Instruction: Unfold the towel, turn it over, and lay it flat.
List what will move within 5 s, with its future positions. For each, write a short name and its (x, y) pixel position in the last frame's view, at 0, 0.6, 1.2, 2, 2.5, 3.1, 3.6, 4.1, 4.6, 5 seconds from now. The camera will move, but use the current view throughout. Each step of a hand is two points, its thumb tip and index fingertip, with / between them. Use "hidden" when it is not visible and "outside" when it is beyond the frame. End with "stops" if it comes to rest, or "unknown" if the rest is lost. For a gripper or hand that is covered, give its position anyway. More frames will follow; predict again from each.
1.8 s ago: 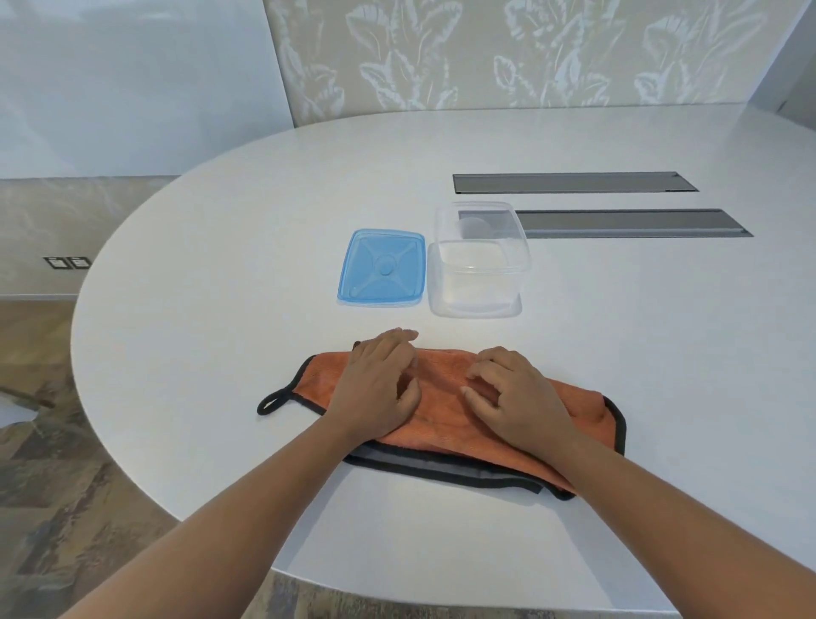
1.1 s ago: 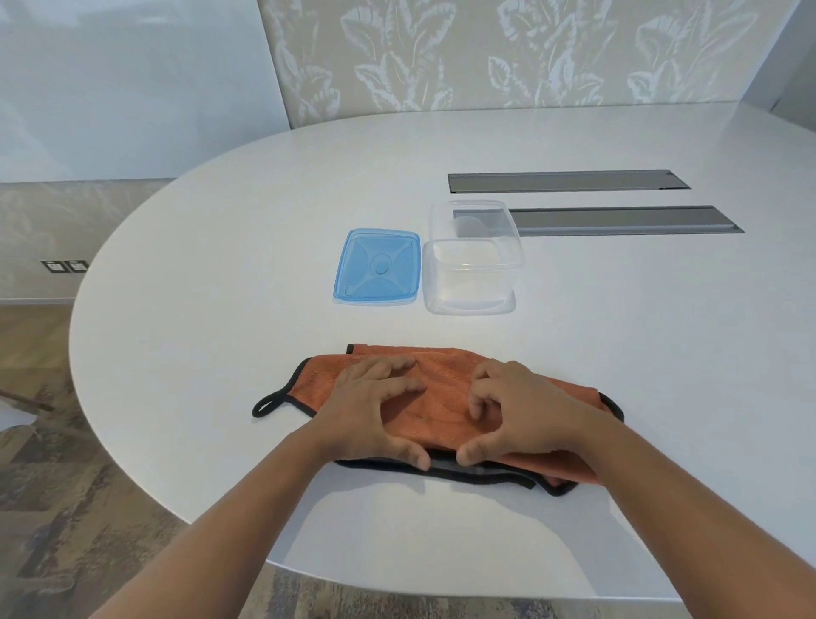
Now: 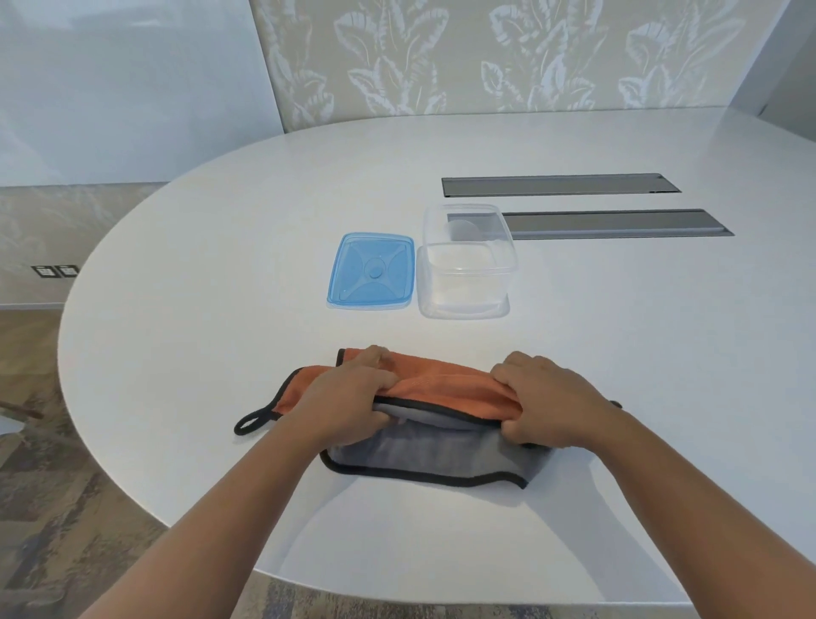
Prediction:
orange and gray towel with black trim: (436, 412) (440, 446) (448, 421) (439, 430) (430, 425) (433, 423) (430, 413) (433, 412) (438, 429) (439, 431)
left hand: (396, 422)/(396, 407) (392, 397)/(366, 388) (444, 418)/(431, 395) (425, 487)/(405, 365) (537, 533)/(542, 438) (537, 468)/(523, 482) (486, 423)/(496, 429) (499, 437)/(507, 448) (560, 515)/(554, 446) (595, 515)/(584, 463)
right hand: (507, 430)/(506, 402) (504, 423)/(508, 394) (494, 396)/(489, 384) (493, 387)/(523, 340) (545, 390)/(559, 369) (558, 383)/(545, 370) (493, 423)/(527, 406) (515, 436)/(506, 430) (507, 410)/(515, 415) (523, 405)/(515, 412)

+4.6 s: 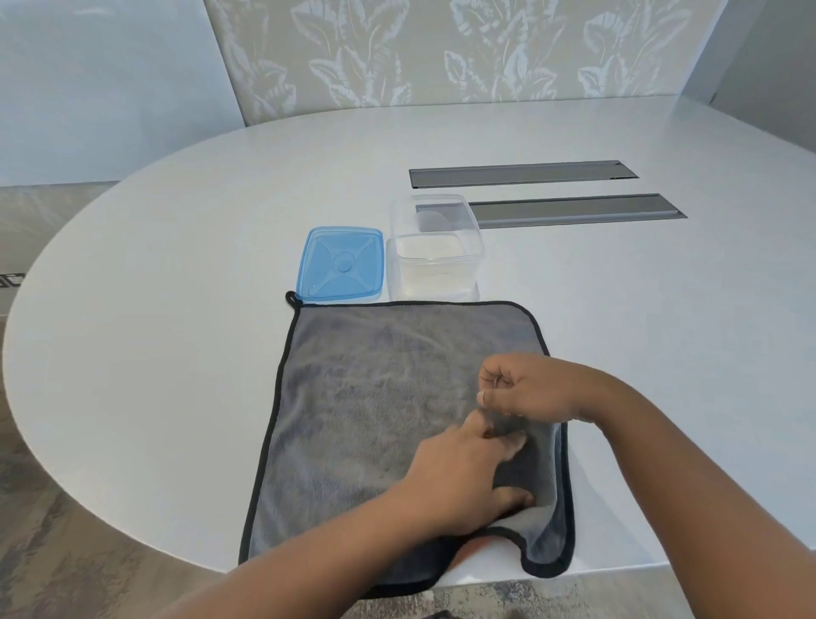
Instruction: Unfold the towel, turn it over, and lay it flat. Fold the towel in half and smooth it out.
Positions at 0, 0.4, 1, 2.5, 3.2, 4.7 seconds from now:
orange and gray towel with black trim: (412, 419) (412, 420) (420, 421) (422, 417) (424, 419) (418, 368)
left hand: (531, 492)/(523, 427) (561, 489)/(551, 441) (572, 540)/(596, 506) (378, 343)/(352, 320) (303, 319)/(291, 304) (283, 296)/(286, 283)
right hand: (476, 395)/(485, 399) (493, 389)/(486, 396) (495, 386)/(487, 393) (463, 349)/(477, 315) (516, 320)/(513, 318) (525, 277)/(506, 270)

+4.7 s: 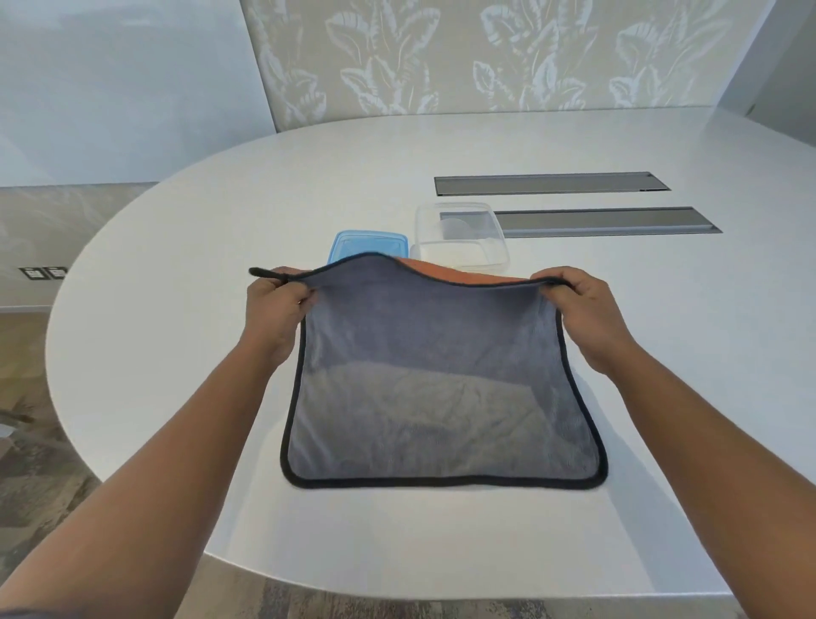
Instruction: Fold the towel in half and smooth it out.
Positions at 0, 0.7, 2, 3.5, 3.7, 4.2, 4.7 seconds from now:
orange and gray towel with black trim: (439, 376) (440, 398) (435, 375) (431, 388) (431, 387) (434, 383) (439, 384)
left hand: (309, 299)/(313, 286) (332, 347)/(319, 356) (310, 350)/(317, 311) (328, 383)/(318, 333) (323, 339)/(311, 319) (316, 347)/(312, 325) (322, 346)/(312, 324)
right hand: (551, 289)/(532, 281) (531, 344)/(558, 336) (540, 350)/(530, 327) (538, 359)/(541, 346) (542, 342)/(553, 320) (548, 342)/(551, 319) (534, 374)/(544, 328)

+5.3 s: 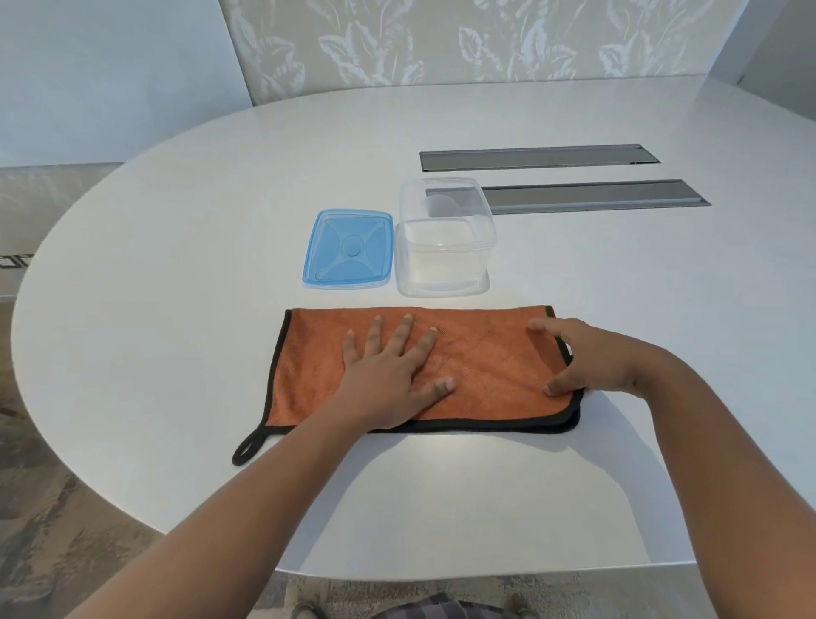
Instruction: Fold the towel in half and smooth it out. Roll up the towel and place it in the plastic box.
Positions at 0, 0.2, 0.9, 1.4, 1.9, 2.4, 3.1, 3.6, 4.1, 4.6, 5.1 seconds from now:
orange and gray towel with black trim: (422, 368) (422, 368) (424, 367) (424, 367) (424, 367) (424, 367) (421, 359) (422, 358) (425, 359) (403, 359) (446, 364)
left hand: (452, 379)/(433, 326) (456, 386)/(435, 325) (455, 389)/(433, 327) (446, 349)/(446, 323) (394, 350)/(361, 305) (379, 355)/(346, 308) (324, 335)/(294, 314) (323, 344)/(296, 345) (319, 325)/(318, 315) (307, 294)/(308, 282) (465, 312)/(459, 281)
right hand: (547, 393)/(528, 324) (548, 402)/(535, 326) (462, 343)/(472, 311) (454, 340)/(454, 308) (480, 332)/(508, 300) (479, 341)/(496, 306) (441, 309)/(459, 283) (404, 325)/(417, 285) (390, 322)/(406, 281) (379, 321)/(360, 315) (459, 290)/(448, 311)

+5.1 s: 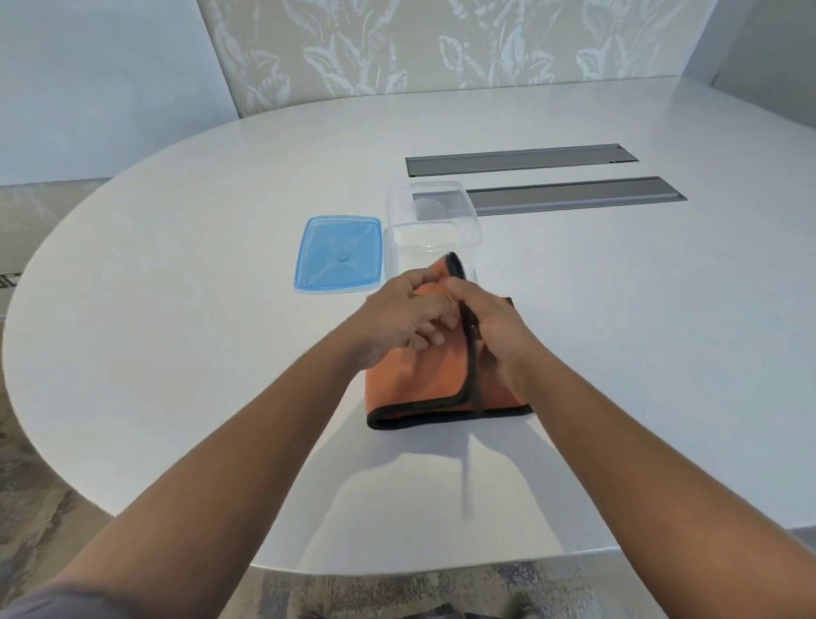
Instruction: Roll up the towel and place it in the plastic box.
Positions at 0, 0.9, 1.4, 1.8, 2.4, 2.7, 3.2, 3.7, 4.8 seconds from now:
orange and gray towel with black trim: (436, 360) (463, 358) (459, 359) (459, 359) (459, 359) (458, 359) (444, 358) (413, 358) (418, 353)
left hand: (452, 309)/(446, 279) (469, 353)/(454, 313) (474, 371)/(455, 314) (462, 382)/(451, 320) (418, 341)/(401, 308) (407, 327)/(392, 305) (388, 332)/(393, 321) (359, 332)/(361, 313) (390, 402)/(392, 311)
right hand: (445, 287)/(436, 309) (516, 318)/(506, 323) (451, 332)/(454, 333) (450, 327)/(468, 304) (450, 334)/(469, 301) (450, 334)/(469, 302) (435, 336)/(456, 302) (404, 336)/(427, 302) (381, 300)/(395, 285)

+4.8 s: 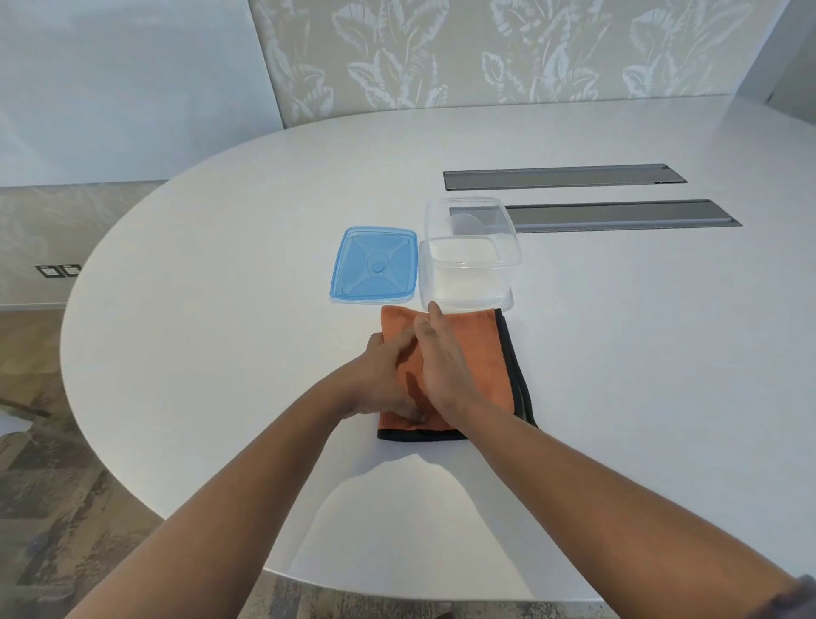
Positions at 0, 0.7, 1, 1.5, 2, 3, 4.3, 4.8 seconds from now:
left hand: (421, 419)/(427, 326) (416, 400)/(429, 329) (430, 393)/(437, 314) (456, 344)/(456, 298) (469, 346)/(461, 308) (460, 341)/(453, 309) (482, 349)/(473, 310) (479, 345)/(471, 324)
right hand: (419, 316)/(431, 300) (412, 312)/(411, 309) (424, 310)/(401, 306) (458, 325)/(435, 314) (502, 314)/(444, 314) (469, 315)/(424, 322) (489, 324)/(440, 327) (485, 325)/(441, 335)

